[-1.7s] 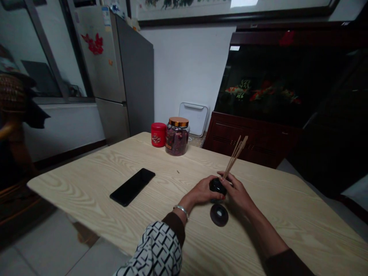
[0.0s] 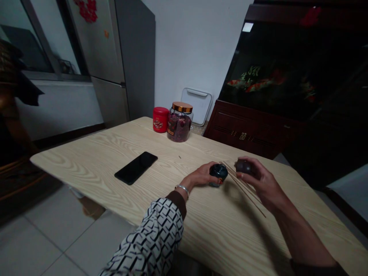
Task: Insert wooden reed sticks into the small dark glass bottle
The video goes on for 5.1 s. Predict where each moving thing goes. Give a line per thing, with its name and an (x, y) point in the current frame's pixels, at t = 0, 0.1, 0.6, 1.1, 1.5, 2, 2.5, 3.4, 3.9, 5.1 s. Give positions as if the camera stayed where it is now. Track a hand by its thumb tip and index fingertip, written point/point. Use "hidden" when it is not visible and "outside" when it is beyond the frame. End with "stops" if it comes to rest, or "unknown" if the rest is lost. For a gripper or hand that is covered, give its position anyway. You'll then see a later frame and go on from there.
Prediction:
small dark glass bottle: (218, 174) (218, 175) (218, 175) (218, 175) (218, 175) (218, 175) (217, 174) (235, 184) (235, 184) (220, 174)
round dark bottle lid: (246, 167) (240, 156) (225, 162) (225, 163) (224, 165) (224, 165) (224, 164) (241, 169) (241, 169) (225, 163)
left hand: (221, 184)/(223, 168) (222, 184)/(223, 168) (221, 184)/(222, 169) (221, 184)/(223, 169) (221, 184)/(222, 169) (221, 184)/(224, 168) (221, 183)/(222, 170) (235, 138)/(216, 155) (221, 106)/(219, 147) (226, 181)/(220, 169)
right hand: (236, 174)/(238, 161) (233, 160)/(239, 150) (225, 164)/(231, 161) (220, 166)/(223, 158) (232, 153)/(234, 147) (232, 157)/(234, 150) (221, 168)/(221, 159) (289, 146)/(272, 171) (343, 128)/(309, 168) (223, 177)/(212, 157)

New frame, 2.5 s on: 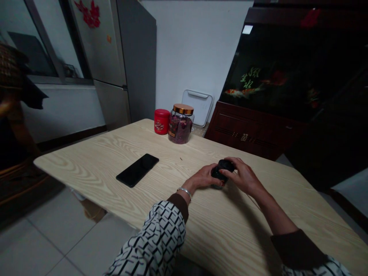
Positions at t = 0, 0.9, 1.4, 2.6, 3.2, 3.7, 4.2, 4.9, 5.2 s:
small dark glass bottle: (219, 176) (238, 186) (238, 186) (222, 176) stops
round dark bottle lid: (226, 166) (244, 171) (244, 171) (228, 165) (226, 164) (228, 164) (228, 164) (240, 157) (237, 193)
left hand: (224, 185)/(224, 171) (238, 140)/(219, 157) (223, 108)/(222, 149) (228, 183)/(222, 171) stops
right hand: (223, 170)/(223, 160) (293, 147)/(276, 173) (349, 129)/(314, 170) (226, 179)/(214, 159) (222, 169)/(224, 156) (221, 166)/(224, 159) (224, 168)/(224, 158) (236, 164)/(236, 150) (235, 199)/(236, 185)

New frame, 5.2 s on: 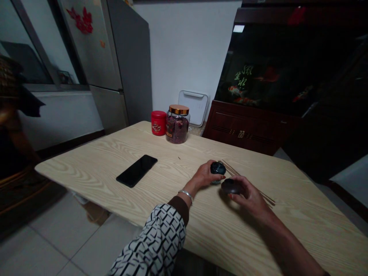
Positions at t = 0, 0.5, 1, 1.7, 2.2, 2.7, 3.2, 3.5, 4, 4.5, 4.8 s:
round dark bottle lid: (232, 186) (219, 197) stops
wooden reed stick: hidden hidden hidden (253, 134) (236, 140) (234, 143) (234, 143) (234, 143) (234, 143) hidden hidden
wooden reed stick: hidden hidden hidden hidden hidden hidden hidden (260, 149) (246, 138) (230, 144) hidden
right hand: (230, 192)/(231, 179) (231, 192)/(232, 187) (243, 183)/(243, 185) (242, 144)/(242, 145) (226, 158)/(227, 159) (242, 178)/(240, 180) (242, 175)/(240, 176) (259, 150)/(259, 148) (241, 143)/(244, 142) (239, 168)/(240, 170) (243, 178)/(241, 178)

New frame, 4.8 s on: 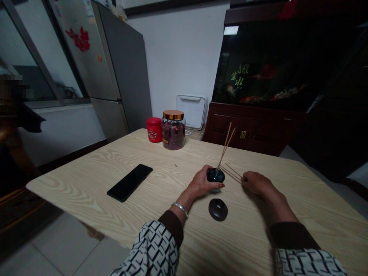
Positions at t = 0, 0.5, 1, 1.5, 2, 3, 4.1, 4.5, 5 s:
wooden reed stick: hidden hidden (265, 143) (251, 138) (227, 147) hidden hidden hidden hidden
right hand: (246, 184)/(244, 184) (244, 185)/(243, 184) (260, 148)/(262, 149) (242, 147)/(243, 147) (236, 165)/(237, 168) (256, 155)/(255, 156) (235, 169)/(237, 171) (247, 185)/(247, 184) (253, 150)/(253, 151)

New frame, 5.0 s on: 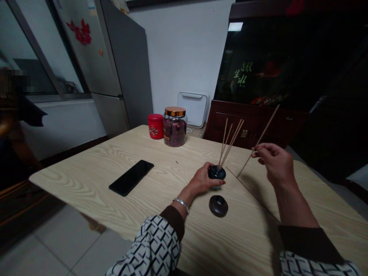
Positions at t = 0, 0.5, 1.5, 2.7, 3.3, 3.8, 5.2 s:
small dark glass bottle: (217, 176) (217, 176) (217, 176) (217, 176) (217, 172) (219, 162) (219, 162)
bunch of wooden reed sticks: hidden hidden hidden hidden (226, 140) (230, 133) (230, 133)
wooden reed stick: (258, 142) (254, 135) hidden hidden hidden hidden hidden
wooden reed stick: (253, 195) (253, 195) (240, 181) (232, 147) hidden hidden hidden
left hand: (225, 184)/(217, 169) (226, 184)/(217, 169) (225, 184)/(217, 169) (225, 183)/(217, 169) (222, 186)/(213, 162) (214, 173)/(211, 165) (210, 156)/(209, 149)
right hand: (255, 148)/(255, 149) (244, 145)/(246, 146) (245, 187)/(245, 186) (226, 158)/(227, 159) (217, 173)/(217, 166) unknown

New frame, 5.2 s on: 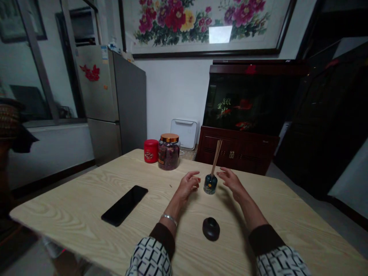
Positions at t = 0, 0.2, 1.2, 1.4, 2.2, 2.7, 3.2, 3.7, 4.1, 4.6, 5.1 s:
small dark glass bottle: (210, 184) (211, 184) (209, 200) (209, 200) (208, 200) (208, 200) (208, 201) (208, 200) (208, 201) (208, 200) (205, 200)
round dark bottle lid: (211, 228) (211, 228) (211, 228) (211, 228) (215, 180) (211, 186) stops
bunch of wooden reed sticks: (217, 157) (218, 157) (230, 179) (230, 202) (204, 212) (204, 212) (204, 212) (204, 212) (204, 212) (204, 212) hidden
left hand: (201, 179)/(200, 172) (203, 187)/(200, 182) (216, 212)/(211, 192) (215, 212)/(212, 192) (214, 212)/(211, 192) (214, 211)/(212, 192) (214, 211)/(211, 192) (214, 211)/(212, 192) (213, 211)/(212, 192) (213, 211)/(212, 193) (207, 208)/(204, 186)
right hand: (219, 173)/(219, 169) (206, 181)/(211, 173) (236, 185)/(240, 192) (239, 209)/(242, 211) (213, 187)/(216, 174) (209, 191)/(209, 181) (202, 181)/(211, 178) (212, 184)/(213, 171) (212, 181)/(213, 169) (211, 195)/(206, 183) (209, 193)/(207, 181)

